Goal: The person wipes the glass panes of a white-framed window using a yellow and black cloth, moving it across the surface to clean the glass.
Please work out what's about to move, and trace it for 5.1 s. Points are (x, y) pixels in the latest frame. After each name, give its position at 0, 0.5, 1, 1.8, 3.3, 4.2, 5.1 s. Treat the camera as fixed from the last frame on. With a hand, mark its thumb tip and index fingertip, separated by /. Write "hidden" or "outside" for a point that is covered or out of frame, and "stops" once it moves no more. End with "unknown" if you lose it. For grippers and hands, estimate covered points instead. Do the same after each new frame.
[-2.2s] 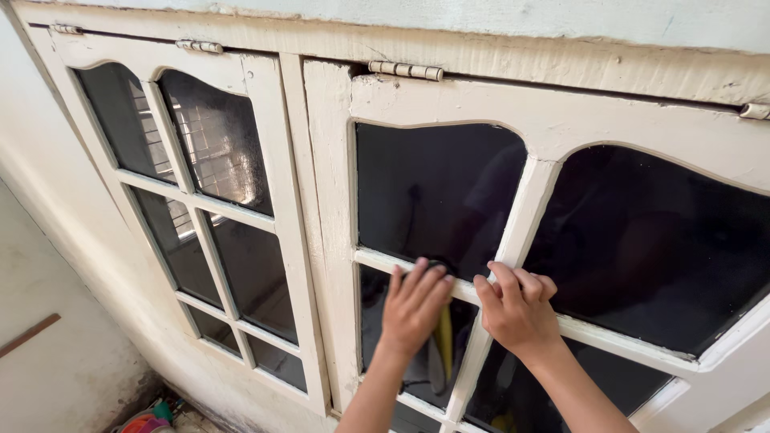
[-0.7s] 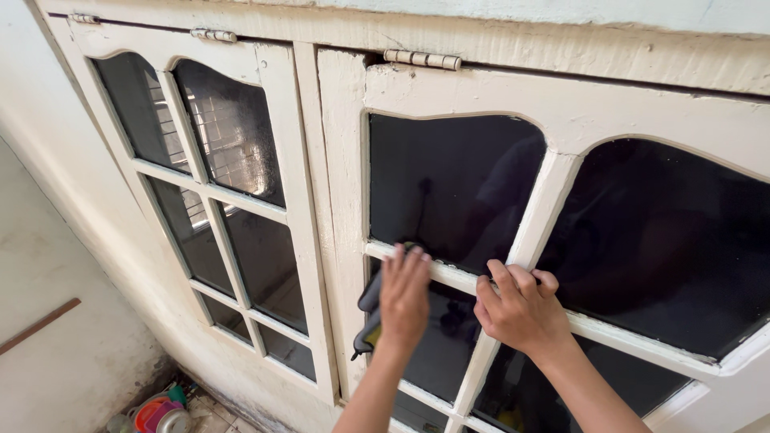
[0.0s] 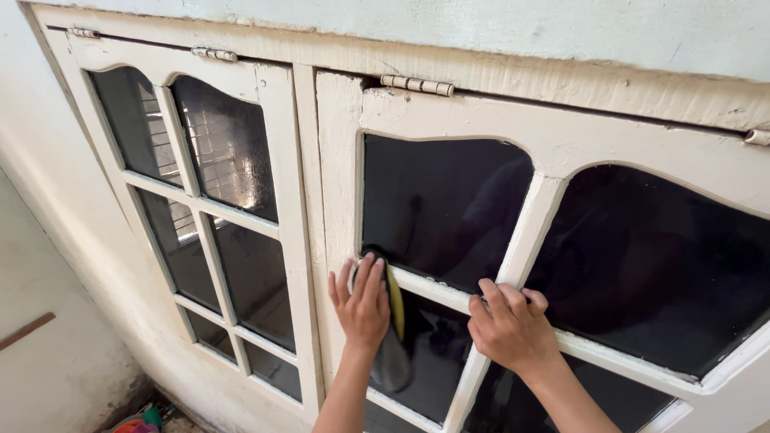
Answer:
yellow and black cloth: (386, 321) (454, 350) (380, 321) (361, 315) (335, 216) (345, 280) (342, 271)
left hand: (380, 280)/(379, 260) (475, 314)/(479, 298) (380, 285)/(373, 257) (384, 281)/(350, 255) (357, 199)/(341, 154) (351, 249)/(320, 226) (365, 245)/(336, 214)
right hand: (477, 311)/(477, 303) (484, 301)/(477, 298) (478, 305)/(476, 298) (402, 277)/(382, 251) (392, 283)/(386, 253) (389, 281)/(379, 252) (391, 282)/(380, 248)

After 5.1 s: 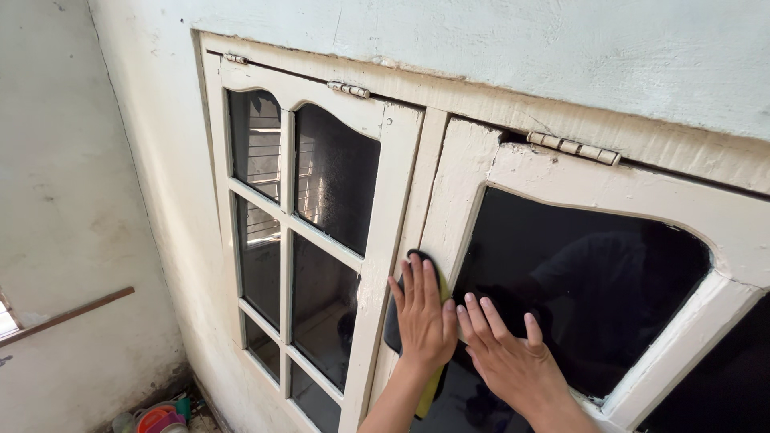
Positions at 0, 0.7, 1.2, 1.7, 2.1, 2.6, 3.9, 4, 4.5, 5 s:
yellow and black cloth: (419, 325) (420, 333) (426, 319) (433, 259) (438, 254) (439, 245) (461, 222) (462, 224) (458, 243) (487, 241)
left hand: (448, 301)/(424, 262) (452, 315)/(435, 276) (455, 297)/(438, 254) (467, 239)/(453, 190) (473, 230)/(463, 181) (471, 216)/(453, 167) (514, 199)/(505, 146) (510, 197)/(496, 144) (486, 187)/(456, 141) (525, 178)/(492, 126)
right hand: (468, 348)/(464, 309) (469, 348)/(468, 316) (468, 346)/(472, 315) (469, 348)/(472, 318) (469, 348)/(473, 320) (470, 350)/(473, 320) (586, 182)/(593, 158) (594, 179)/(595, 158) (609, 183)/(597, 153) (614, 182)/(597, 150)

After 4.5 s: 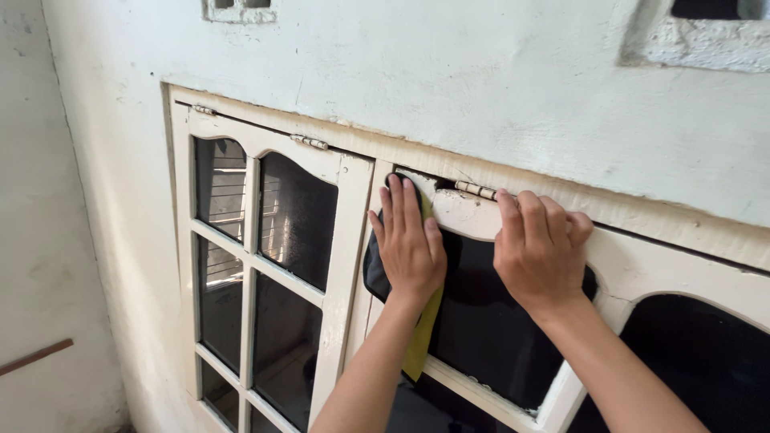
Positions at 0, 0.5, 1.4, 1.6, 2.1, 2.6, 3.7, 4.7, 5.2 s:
yellow and black cloth: (405, 267) (429, 264) (422, 287) (426, 286) (431, 293) (423, 286) (490, 295) (512, 305) (515, 310)
left hand: (428, 220)/(402, 181) (457, 212)/(430, 170) (397, 215)/(368, 186) (438, 220)/(424, 186) (444, 224)/(410, 192) (456, 244)/(431, 201) (541, 277)/(544, 232) (568, 286)/(588, 243) (575, 286)/(596, 246)
right hand: (517, 216)/(506, 193) (520, 215)/(505, 191) (518, 215)/(505, 195) (514, 215)/(502, 194) (514, 216)/(505, 193) (519, 222)/(505, 195) (586, 268)/(575, 240) (616, 276)/(608, 268) (622, 276)/(616, 268)

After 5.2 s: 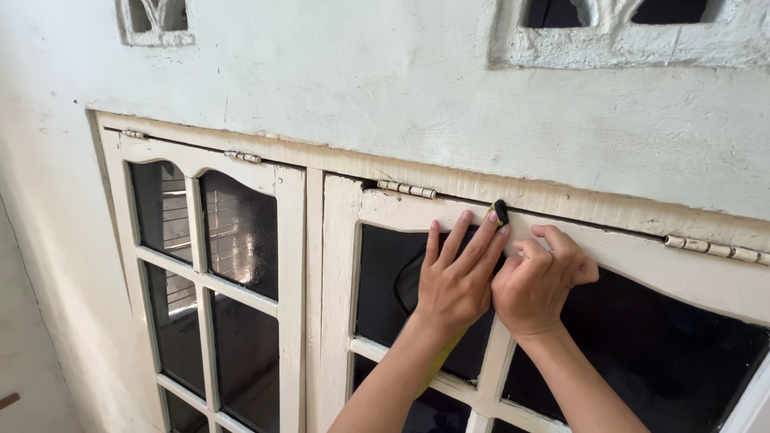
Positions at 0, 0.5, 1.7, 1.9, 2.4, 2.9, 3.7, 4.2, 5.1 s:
yellow and black cloth: (444, 290) (448, 299) (428, 333) (442, 327) (404, 329) (433, 336) (435, 355) (440, 344) (435, 382)
left hand: (491, 262)/(504, 226) (487, 263)/(504, 227) (438, 280)/(422, 243) (488, 289)/(489, 256) (419, 275)/(399, 241) (467, 299)/(456, 258) (482, 325)/(493, 295) (475, 301)/(483, 270) (453, 342)/(425, 304)
right hand: (529, 248)/(520, 242) (531, 255)/(526, 246) (504, 286)/(507, 264) (504, 288)/(509, 266) (505, 292)/(509, 270) (512, 297)/(516, 275) (516, 304)/(517, 284) (498, 319)/(495, 304) (489, 347)/(488, 327)

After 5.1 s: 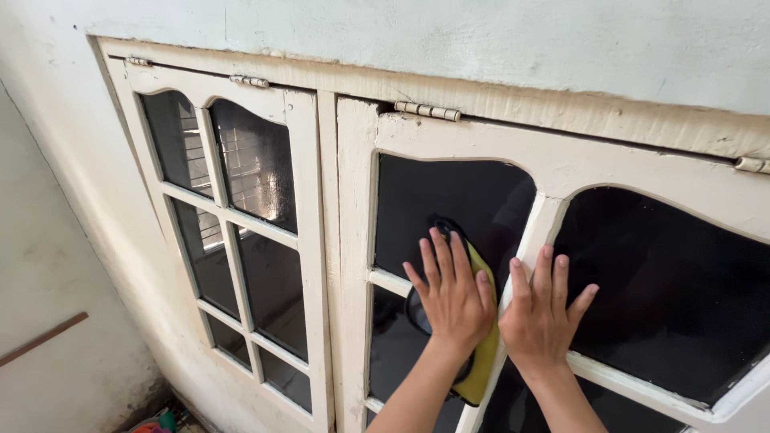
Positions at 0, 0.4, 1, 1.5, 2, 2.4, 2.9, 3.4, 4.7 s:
yellow and black cloth: (460, 312) (415, 306) (416, 315) (399, 274) (454, 285) (457, 296) (468, 276) (446, 292) (443, 311)
left hand: (479, 273)/(449, 236) (423, 275)/(398, 240) (420, 268)/(389, 239) (428, 228)/(396, 194) (514, 258)/(518, 216) (510, 276)/(517, 237) (522, 235)/(534, 194) (490, 255)/(498, 222) (481, 279)/(465, 241)
right hand: (517, 278)/(517, 259) (524, 286)/(514, 258) (517, 284)/(514, 260) (521, 287)/(517, 262) (533, 296)/(531, 274) (533, 292)/(532, 270) (533, 294)/(529, 272) stops

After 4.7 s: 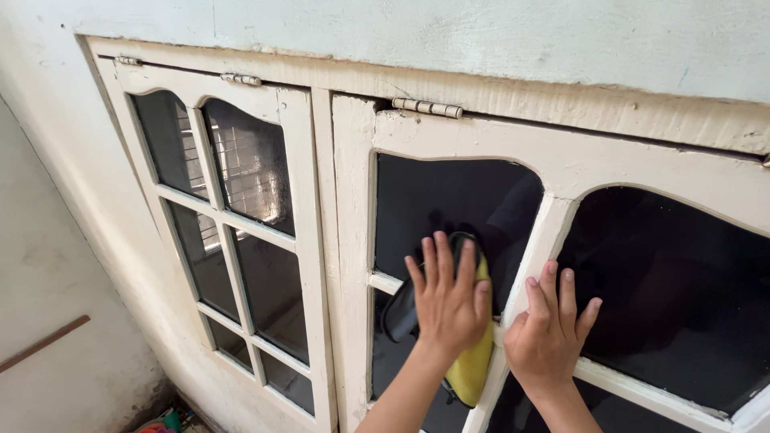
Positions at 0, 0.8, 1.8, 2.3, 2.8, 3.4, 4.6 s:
yellow and black cloth: (445, 315) (456, 362) (454, 351) (459, 321) (422, 299) (456, 292) (463, 285)
left hand: (483, 282)/(467, 242) (487, 330)/(462, 294) (457, 294)/(422, 266) (508, 289)/(494, 244) (424, 230)/(389, 202) (513, 248)/(513, 208) (520, 240)/(536, 207)

